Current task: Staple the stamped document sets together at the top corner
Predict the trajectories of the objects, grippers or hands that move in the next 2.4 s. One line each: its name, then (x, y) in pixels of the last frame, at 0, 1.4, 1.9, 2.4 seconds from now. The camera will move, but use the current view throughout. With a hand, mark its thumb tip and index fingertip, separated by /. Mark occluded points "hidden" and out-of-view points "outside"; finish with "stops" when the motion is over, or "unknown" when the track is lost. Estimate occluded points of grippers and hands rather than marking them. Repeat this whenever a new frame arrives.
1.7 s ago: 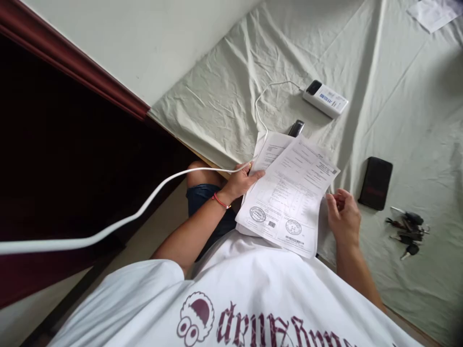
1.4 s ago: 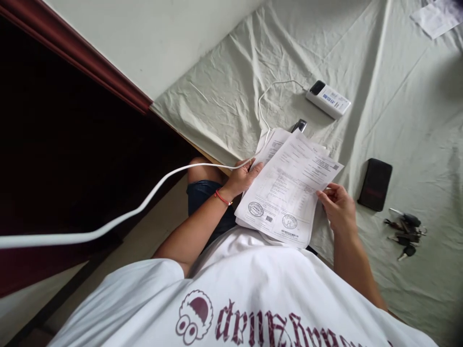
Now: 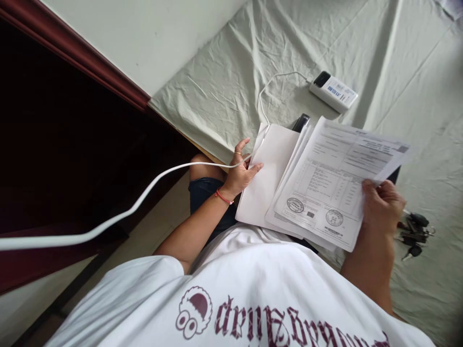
stack of stamped documents: (322, 183) (310, 185) (298, 182) (294, 185)
left hand: (265, 163)/(252, 140) (258, 156)/(260, 157) stops
right hand: (364, 181)/(367, 185) (345, 181)/(347, 187) (326, 177)/(330, 188) (331, 177)/(329, 185)

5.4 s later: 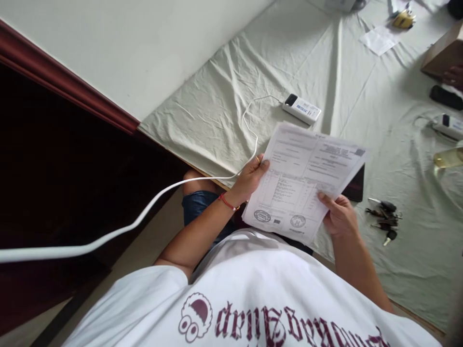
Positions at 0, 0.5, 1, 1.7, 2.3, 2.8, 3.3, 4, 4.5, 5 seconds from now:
stack of stamped documents: (302, 182) (336, 175) (350, 189) (293, 198) (291, 203) (290, 207) (290, 204) stops
left hand: (274, 160)/(280, 161) (283, 182)/(279, 165) (286, 186)/(282, 182) (275, 175)/(278, 185) (266, 167)/(266, 173) (271, 170)/(265, 176) unknown

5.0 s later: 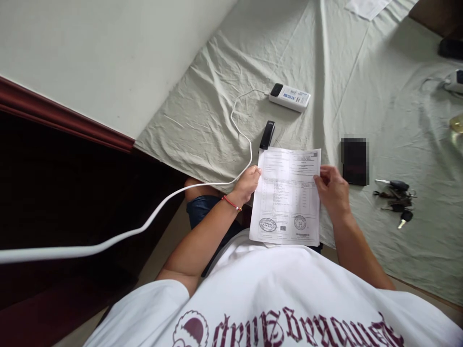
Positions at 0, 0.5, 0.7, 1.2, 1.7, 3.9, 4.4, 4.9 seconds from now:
right hand: (312, 176)/(312, 172) (276, 146)/(271, 150) (272, 146)/(268, 153) (270, 149)/(266, 155) (268, 147)/(266, 151) (248, 121)/(250, 109) (249, 127)/(249, 128) (256, 110)/(256, 118)

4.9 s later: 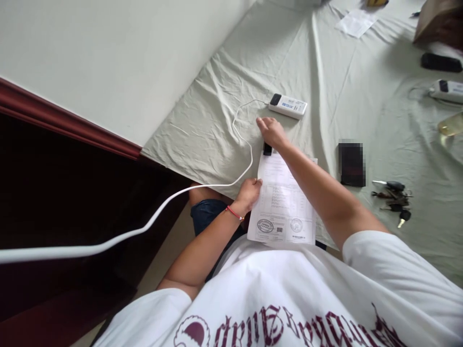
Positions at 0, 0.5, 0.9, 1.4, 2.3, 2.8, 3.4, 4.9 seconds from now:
stack of stamped documents: (283, 198) (283, 199) (284, 199) (313, 203) (279, 174) (274, 177) (276, 176) (290, 164)
left hand: (263, 180)/(260, 189) (263, 180)/(257, 190) (265, 178)/(258, 189) (263, 180)/(262, 187) (256, 183)/(259, 182) (257, 184)/(259, 181) (245, 176)/(245, 184) (240, 173)/(244, 178)
right hand: (257, 117)/(257, 125) (321, 162)/(320, 163) (310, 182)/(307, 187) (332, 188)/(332, 185) (297, 166)/(294, 163) (299, 167)/(302, 170) (299, 167)/(300, 172) (315, 160)/(317, 157)

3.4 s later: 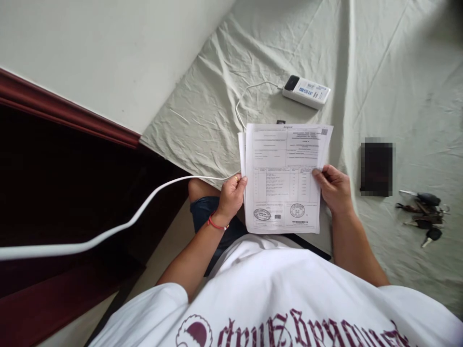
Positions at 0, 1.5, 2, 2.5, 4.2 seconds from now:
stack of stamped documents: (284, 178) (303, 167) (292, 176) (298, 175) (293, 179)
left hand: (249, 176)/(249, 184) (244, 172)/(248, 177) (249, 173)/(249, 173) (243, 172)/(241, 185) (246, 173)/(247, 176)
right hand: (313, 170)/(313, 175) (334, 164)/(336, 160) (315, 168)/(320, 168) (323, 169)/(323, 163) (311, 173)/(315, 166)

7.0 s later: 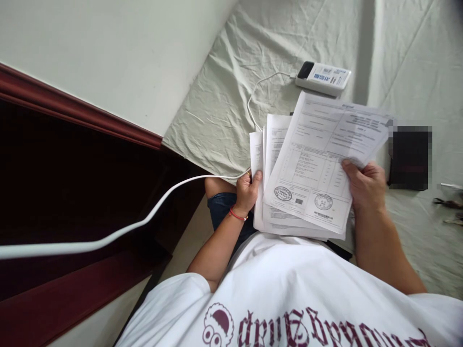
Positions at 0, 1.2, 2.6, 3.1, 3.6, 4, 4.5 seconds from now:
stack of stamped documents: (316, 168) (317, 168) (323, 165) (307, 173) (301, 177) (298, 180) (306, 183)
left hand: (260, 171)/(265, 169) (256, 168)/(259, 173) (262, 170)/(265, 166) (261, 170)/(265, 168) (260, 172)/(264, 168) (267, 177)/(269, 171) (273, 182)/(279, 175)
right hand: (339, 160)/(341, 157) (344, 161)/(346, 155) (360, 159)/(364, 153) (334, 165)/(333, 158) (324, 170)/(321, 161) (323, 172)/(319, 166) (326, 175)/(324, 163)

